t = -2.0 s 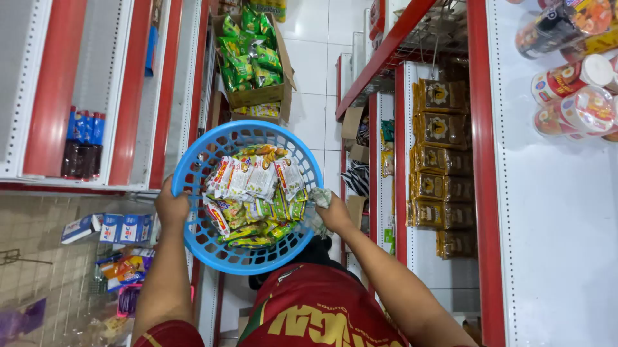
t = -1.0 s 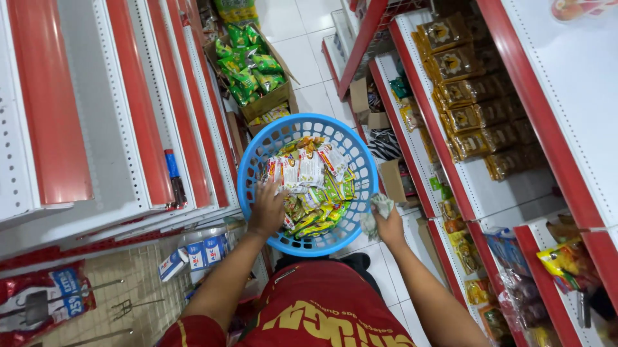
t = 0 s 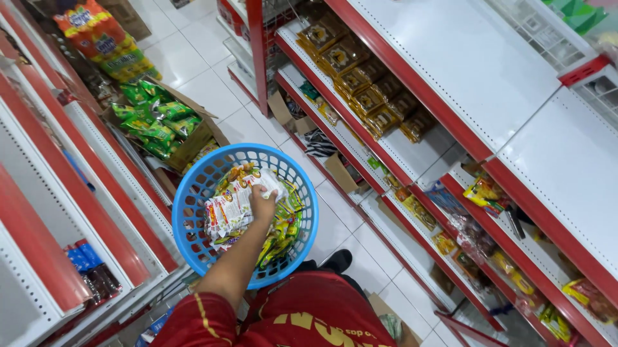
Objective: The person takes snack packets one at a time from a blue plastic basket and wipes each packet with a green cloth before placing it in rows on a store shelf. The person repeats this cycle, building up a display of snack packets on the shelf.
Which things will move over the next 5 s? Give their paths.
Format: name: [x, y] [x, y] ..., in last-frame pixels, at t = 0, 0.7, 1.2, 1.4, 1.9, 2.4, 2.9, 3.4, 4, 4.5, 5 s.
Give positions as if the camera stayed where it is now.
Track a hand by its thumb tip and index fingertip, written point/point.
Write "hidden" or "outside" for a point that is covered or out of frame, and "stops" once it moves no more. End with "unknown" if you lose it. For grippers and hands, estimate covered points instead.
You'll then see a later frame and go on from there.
green checked cloth: [391, 328] [354, 205] [353, 253] [372, 270] [420, 216] [379, 262] [388, 239] [416, 289] [499, 286] outside outside
white and red Indomie noodle packet: [269, 185] [312, 236] [345, 224] [350, 233] [369, 239] [338, 219] [356, 236] [393, 254] [507, 278] outside outside
left hand: [276, 190]/[263, 188] [305, 235]/[302, 217] [323, 224]/[349, 233] [330, 216]/[350, 216] [373, 218]/[390, 221] [333, 195]/[360, 206] [347, 216]/[368, 227] [370, 223]/[398, 224] [515, 266]/[496, 251] outside outside
right hand: [385, 335]/[399, 312] [368, 215]/[364, 193] [373, 272]/[356, 266] [399, 281]/[387, 266] [410, 236]/[427, 214] [400, 254]/[391, 237] [379, 258]/[406, 222] [418, 294]/[417, 267] [501, 292]/[496, 267] outside outside

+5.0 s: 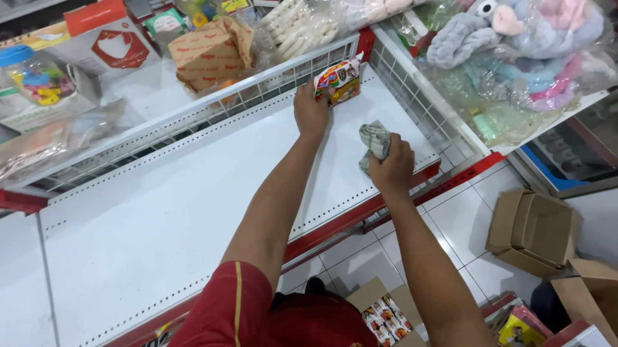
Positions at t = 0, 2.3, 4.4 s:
green checked cloth: [375, 145] [255, 263] [159, 283]
left hand: [332, 91]/[316, 78] outside unknown
right hand: [375, 156]/[387, 137] [230, 293]/[230, 271] [141, 285]/[140, 263]

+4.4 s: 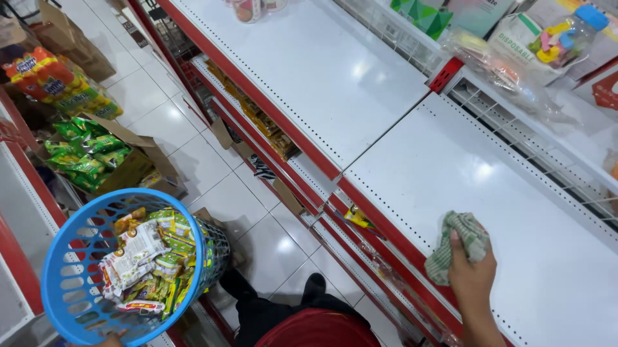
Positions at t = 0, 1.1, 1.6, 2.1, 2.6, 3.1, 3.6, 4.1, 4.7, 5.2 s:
blue plastic basket: hidden hidden hidden [139, 246] [153, 242] [209, 256] [223, 260] [226, 255] [240, 258] [240, 258]
green checked cloth: [456, 245] hidden hidden [419, 247] [383, 237] [371, 230] [378, 230] [384, 230] [336, 289] outside
white and red Indomie noodle packet: [145, 243] [145, 243] [145, 243] [145, 243] [145, 243] [145, 243] [145, 243] [145, 243] [236, 237] [238, 239]

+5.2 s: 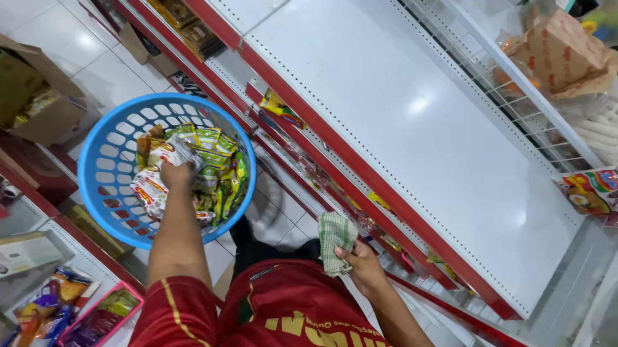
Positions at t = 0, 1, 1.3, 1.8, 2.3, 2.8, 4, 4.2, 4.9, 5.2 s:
green checked cloth: [336, 242] [332, 219] [354, 251] [365, 211] [384, 282] [508, 282] [561, 281] [588, 260] [519, 253] [388, 229]
white and red Indomie noodle packet: [182, 155] [341, 193] [333, 189] [349, 235] [386, 220] [534, 269] outside outside [605, 211] [605, 211]
left hand: [192, 163]/[170, 167] [320, 191]/[338, 200] [320, 174]/[341, 179] [349, 197]/[375, 211] [392, 246]/[391, 184] [510, 264]/[506, 242] [616, 205]/[615, 189] [613, 204]/[615, 188] [442, 248]/[441, 239] [257, 210]/[256, 207]
right hand: [336, 251]/[335, 238] [347, 246]/[341, 224] [366, 263]/[365, 251] [375, 238]/[379, 213] [396, 284]/[381, 263] [521, 304]/[525, 284] [552, 302]/[576, 294] [565, 279]/[592, 274] [519, 268]/[531, 268] [387, 241]/[402, 234]

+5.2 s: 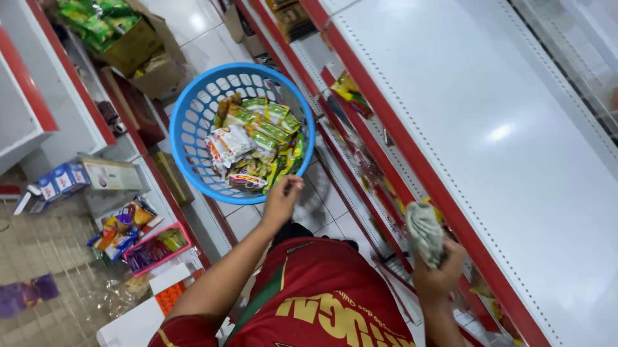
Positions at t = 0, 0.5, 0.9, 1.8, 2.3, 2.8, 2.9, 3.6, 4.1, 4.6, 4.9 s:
green checked cloth: [424, 232] [298, 193] [328, 183] [370, 201] [444, 214] [378, 246] [384, 250] [474, 294] outside outside outside
white and red Indomie noodle packet: [235, 142] [235, 145] [263, 153] [392, 181] [388, 230] [376, 201] [372, 191] [481, 256] outside outside outside
left hand: [299, 184]/[298, 181] [241, 144]/[221, 151] [250, 157]/[251, 143] [375, 162]/[407, 191] [392, 194]/[405, 208] [359, 176]/[376, 182] [355, 170]/[372, 175] [465, 261]/[464, 231] outside outside outside
right hand: [420, 243]/[438, 241] [296, 196]/[302, 184] [323, 187]/[327, 176] [386, 216]/[381, 191] [455, 232]/[462, 206] [399, 253]/[383, 241] [400, 259]/[384, 250] [487, 304]/[493, 281] outside outside outside

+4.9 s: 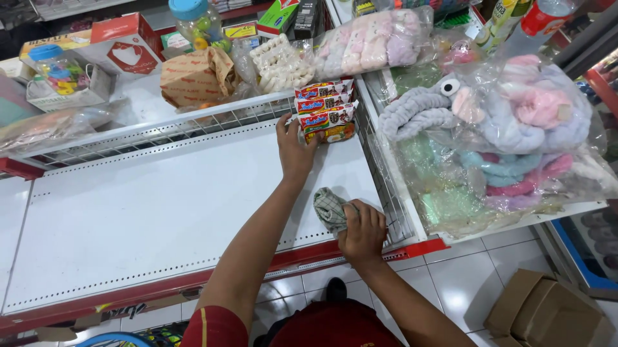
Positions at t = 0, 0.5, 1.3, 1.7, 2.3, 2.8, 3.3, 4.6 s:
green checked cloth: [330, 209] [328, 210] outside outside outside outside outside [270, 333]
white and red Indomie noodle packet: outside outside outside outside outside outside outside [238, 302]
left hand: [321, 135]/[302, 122] [310, 148]/[283, 135] outside outside outside outside outside [197, 339]/[202, 311]
right hand: [348, 227]/[346, 205] [344, 228]/[343, 206] outside outside outside outside outside [281, 324]/[261, 312]

